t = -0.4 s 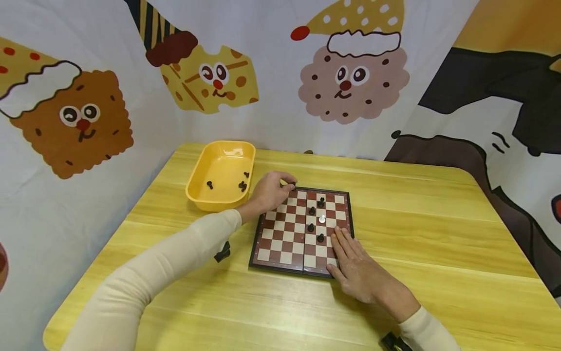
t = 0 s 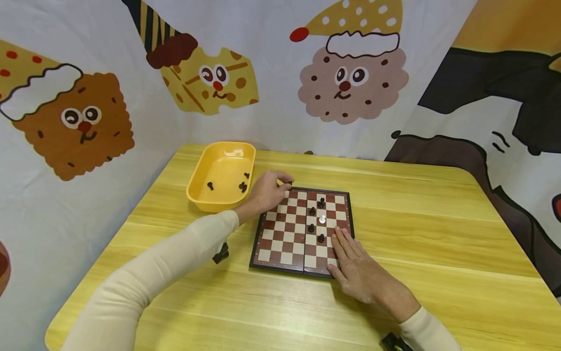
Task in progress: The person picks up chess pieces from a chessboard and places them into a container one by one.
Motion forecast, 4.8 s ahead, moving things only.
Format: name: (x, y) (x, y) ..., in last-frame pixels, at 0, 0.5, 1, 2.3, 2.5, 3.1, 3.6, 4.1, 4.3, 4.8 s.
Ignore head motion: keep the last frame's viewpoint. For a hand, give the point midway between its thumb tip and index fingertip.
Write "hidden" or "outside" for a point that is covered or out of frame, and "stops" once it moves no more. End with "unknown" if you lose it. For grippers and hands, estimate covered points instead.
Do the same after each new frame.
black chess piece: (289, 186) (285, 187) (276, 187) (266, 182) (261, 177) (256, 180) (248, 181) (236, 178) (234, 175) (223, 177)
left hand: (293, 183) (288, 185) (280, 184) (268, 180) (264, 175) (259, 176) (249, 177) (238, 175) (235, 173) (239, 170)

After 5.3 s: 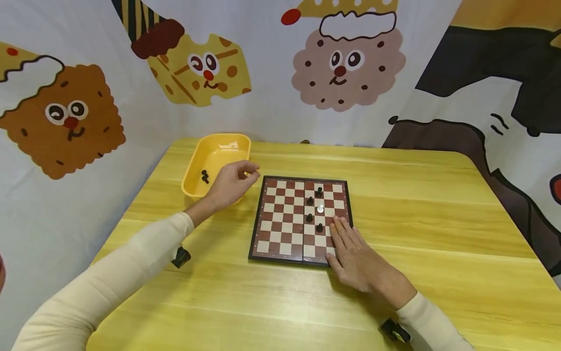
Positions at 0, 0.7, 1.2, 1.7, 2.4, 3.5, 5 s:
black chess piece: (309, 218) (309, 218) (312, 217) (305, 201) (292, 203) (277, 202) (264, 199)
left hand: (262, 173) (313, 215) (315, 217) (308, 203) (295, 203) (282, 201) (268, 198)

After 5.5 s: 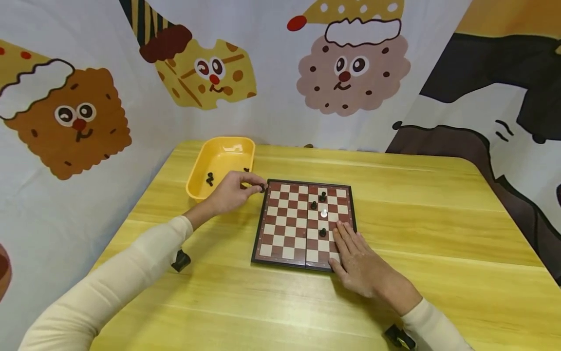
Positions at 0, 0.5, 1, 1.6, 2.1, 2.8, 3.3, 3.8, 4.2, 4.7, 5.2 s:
black chess piece: (262, 189) (252, 185) (232, 184) (206, 183) stops
black chess piece: (313, 205) (313, 205) (313, 205) (313, 205) (313, 205) (313, 204) (308, 204) (304, 199) (299, 200) (298, 200) (291, 197)
left hand: (265, 188) (254, 183) (239, 173) (271, 171) (308, 190) (318, 203) (313, 201) (308, 196) (303, 199) (302, 198) (295, 196)

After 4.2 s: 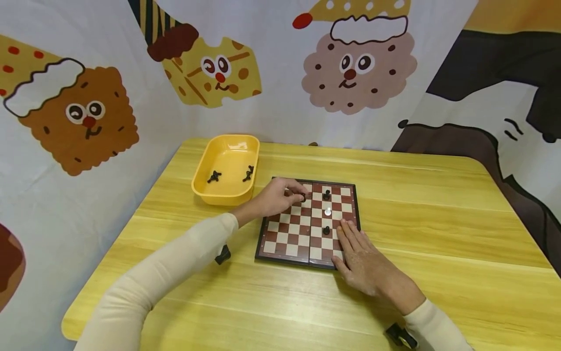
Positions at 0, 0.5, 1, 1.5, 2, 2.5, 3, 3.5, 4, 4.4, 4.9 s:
black chess piece: (303, 198) (302, 198) (295, 195) (289, 191) (285, 192) (276, 191) (273, 195) (262, 184) (255, 182) (245, 182) (246, 188)
left hand: (307, 197) (306, 196) (299, 194) (293, 188) (290, 190) (281, 188) (276, 192) (265, 182) (258, 179) (250, 179) (238, 167)

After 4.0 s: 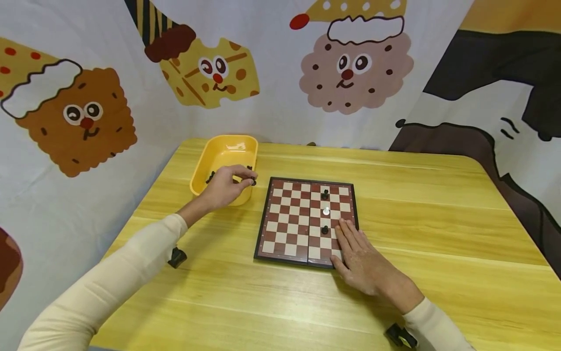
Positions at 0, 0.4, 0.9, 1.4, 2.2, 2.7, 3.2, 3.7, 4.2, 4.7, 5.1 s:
black chess piece: (324, 230) (324, 230) (324, 230) (324, 230) (326, 229) (324, 208) (313, 202) (303, 200) (303, 198) (295, 190) (292, 190)
left hand: (256, 179) (248, 179) (236, 167) (254, 174) (331, 228) (327, 206) (317, 201) (308, 197) (306, 194) (298, 185) (295, 186)

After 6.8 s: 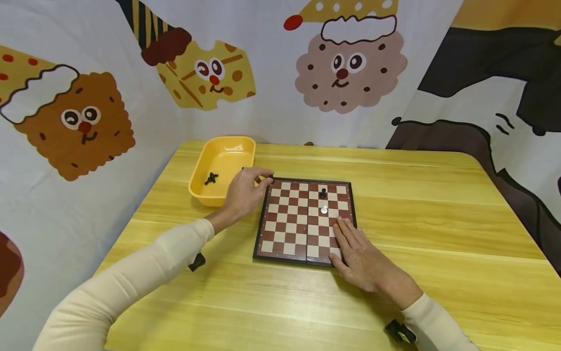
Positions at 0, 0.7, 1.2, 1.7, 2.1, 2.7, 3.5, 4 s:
black chess piece: (271, 180) (262, 176) (258, 174) (252, 175) (243, 174) (237, 174) (227, 170) (222, 170)
left hand: (274, 177) (265, 172) (261, 169) (254, 170) (246, 169) (239, 170) (229, 166) (222, 163)

